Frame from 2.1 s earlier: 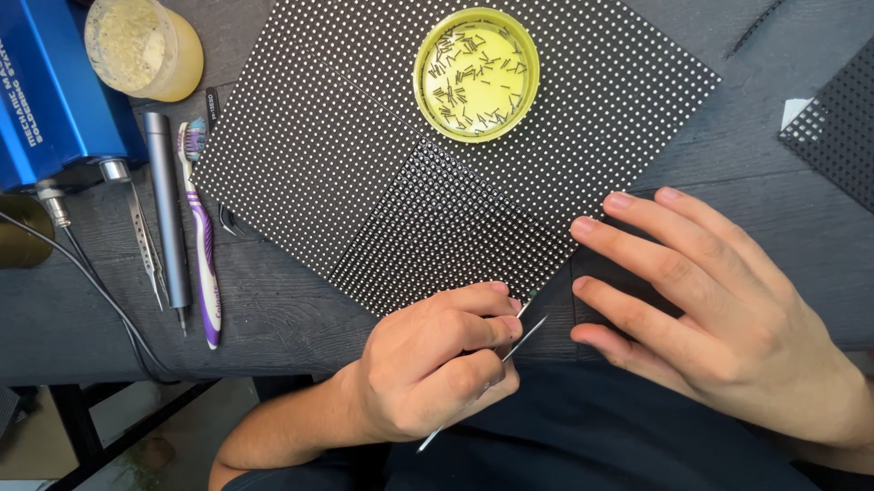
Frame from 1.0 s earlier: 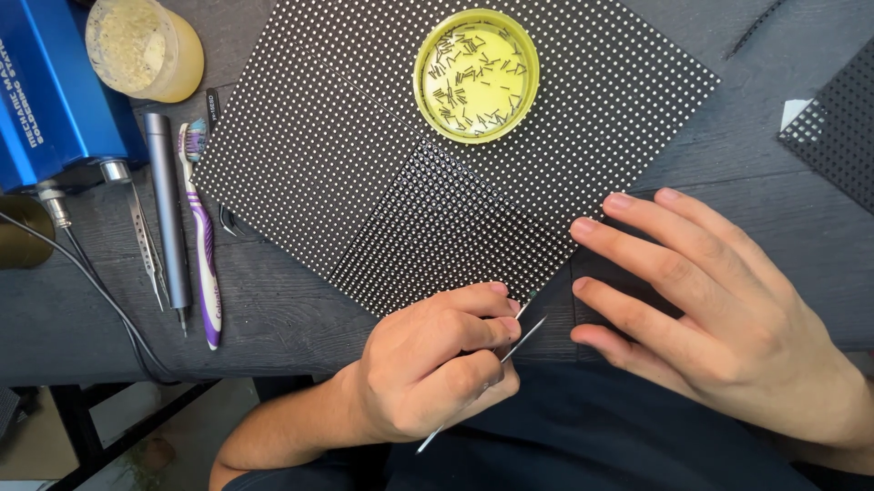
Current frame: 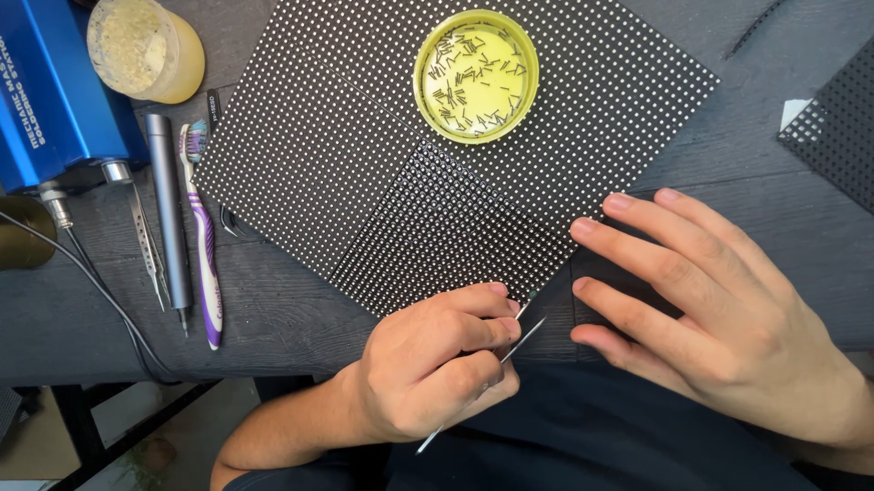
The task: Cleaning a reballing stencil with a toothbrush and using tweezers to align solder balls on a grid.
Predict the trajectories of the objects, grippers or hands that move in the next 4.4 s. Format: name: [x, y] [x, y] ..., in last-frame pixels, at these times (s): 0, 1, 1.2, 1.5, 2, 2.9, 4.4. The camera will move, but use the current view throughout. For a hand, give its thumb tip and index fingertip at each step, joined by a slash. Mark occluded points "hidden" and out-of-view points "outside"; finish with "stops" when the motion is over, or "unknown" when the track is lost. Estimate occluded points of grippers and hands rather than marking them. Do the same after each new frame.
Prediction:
silver curved tweezers: [486, 379] [487, 376] [487, 376] [487, 376] [453, 361] [373, 179] [332, 181]
purple and white toothbrush: [203, 232] [203, 232] [203, 232] [203, 232] [203, 232] [203, 232] [367, 269]
left hand: [518, 360]/[490, 364] [517, 351]/[489, 362] [520, 354]/[492, 362] [520, 358]/[492, 363] [485, 393]/[447, 363] [268, 258]/[274, 256] [375, 278]/[309, 277]
right hand: [574, 334]/[581, 289] [574, 337]/[581, 287] [574, 335]/[582, 289] [575, 336]/[582, 287] [610, 367]/[590, 331] [557, 408]/[568, 369] [562, 351]/[561, 273]

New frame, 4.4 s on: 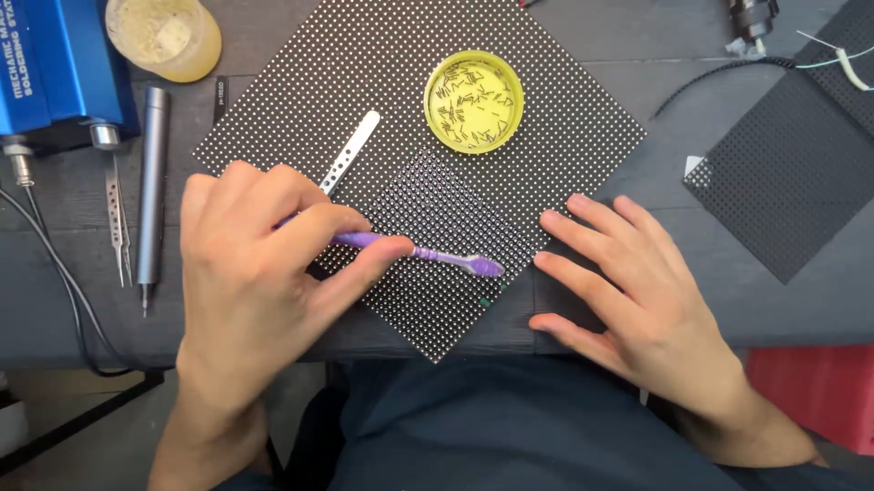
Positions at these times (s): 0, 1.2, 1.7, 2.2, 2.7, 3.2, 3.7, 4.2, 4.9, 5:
silver curved tweezers: [335, 173] [335, 173] [335, 173] [335, 173] [364, 181] [482, 337] [508, 348] [506, 342] stops
purple and white toothbrush: [382, 245] [427, 276] [302, 216] [288, 133] [318, 128] stops
left hand: [410, 238]/[354, 234] [455, 269]/[402, 255] [298, 208]/[240, 208] [256, 179]/[238, 179] [335, 209]/[329, 170] [514, 328]/[519, 319] [527, 331]/[512, 329] [526, 323]/[511, 323] stops
right hand: [535, 321]/[541, 257] [548, 315]/[555, 259] [543, 323]/[551, 265] [543, 335]/[545, 275] [550, 329]/[558, 269] [558, 313]/[567, 259] [570, 309]/[577, 257] stops

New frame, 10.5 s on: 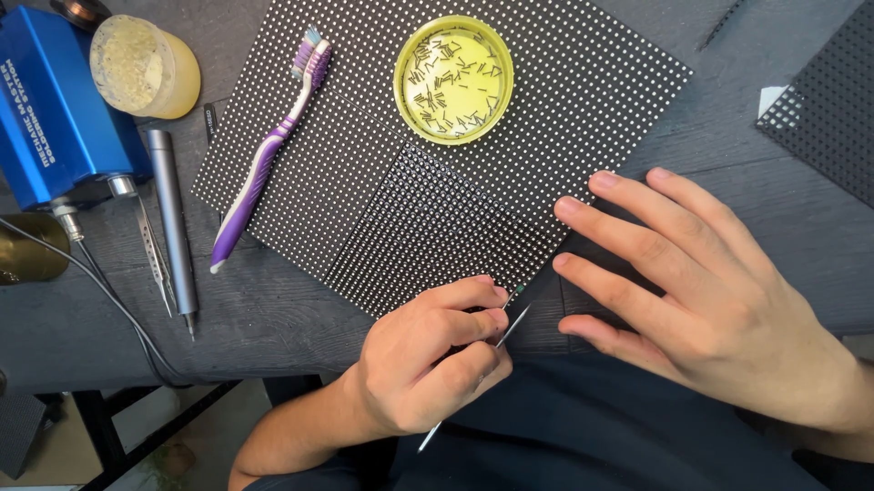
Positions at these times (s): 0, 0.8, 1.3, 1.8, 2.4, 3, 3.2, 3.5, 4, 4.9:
left hand: [511, 341]/[488, 352] [497, 345]/[507, 325] [497, 348]/[507, 325] [499, 346]/[506, 324] [505, 344]/[492, 349] [497, 348]/[503, 324] [497, 345]/[502, 323] [499, 347]/[501, 325] [496, 344]/[502, 324] [512, 358]/[488, 363]

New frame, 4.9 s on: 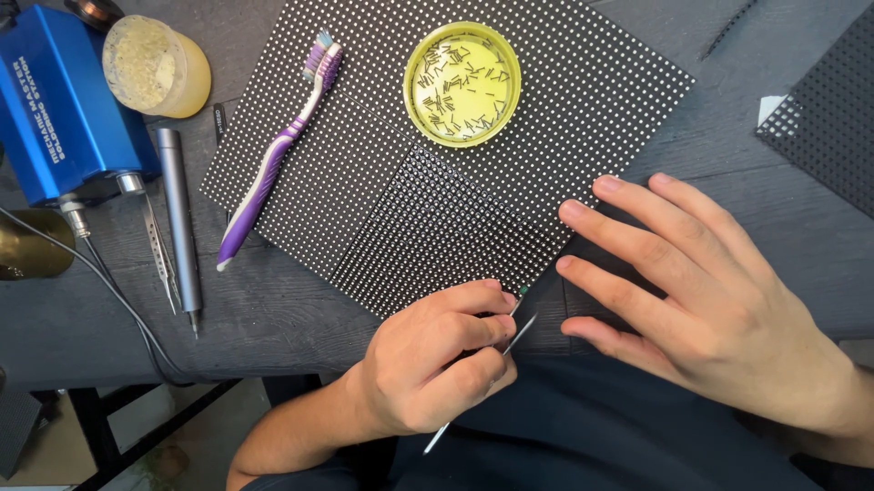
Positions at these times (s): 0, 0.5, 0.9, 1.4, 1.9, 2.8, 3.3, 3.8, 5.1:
silver curved tweezers: [482, 379] [331, 264] [376, 190] [330, 191] stops
purple and white toothbrush: [277, 150] [277, 150] [277, 150] [277, 150] [189, 155] [399, 264] [378, 266] [371, 278] [251, 136]
left hand: [517, 355]/[493, 359] [328, 351]/[315, 282] [309, 261]/[289, 222] [271, 259]/[223, 251] [150, 215]/[133, 204] [411, 219]/[348, 287] [366, 220]/[327, 285] [358, 239]/[322, 291] [231, 193]/[199, 202]
right hand: [564, 324]/[564, 264] [577, 349]/[575, 285] [558, 369]/[551, 310] [538, 360]/[524, 305] [534, 361]/[523, 302] [537, 329]/[533, 272] stops

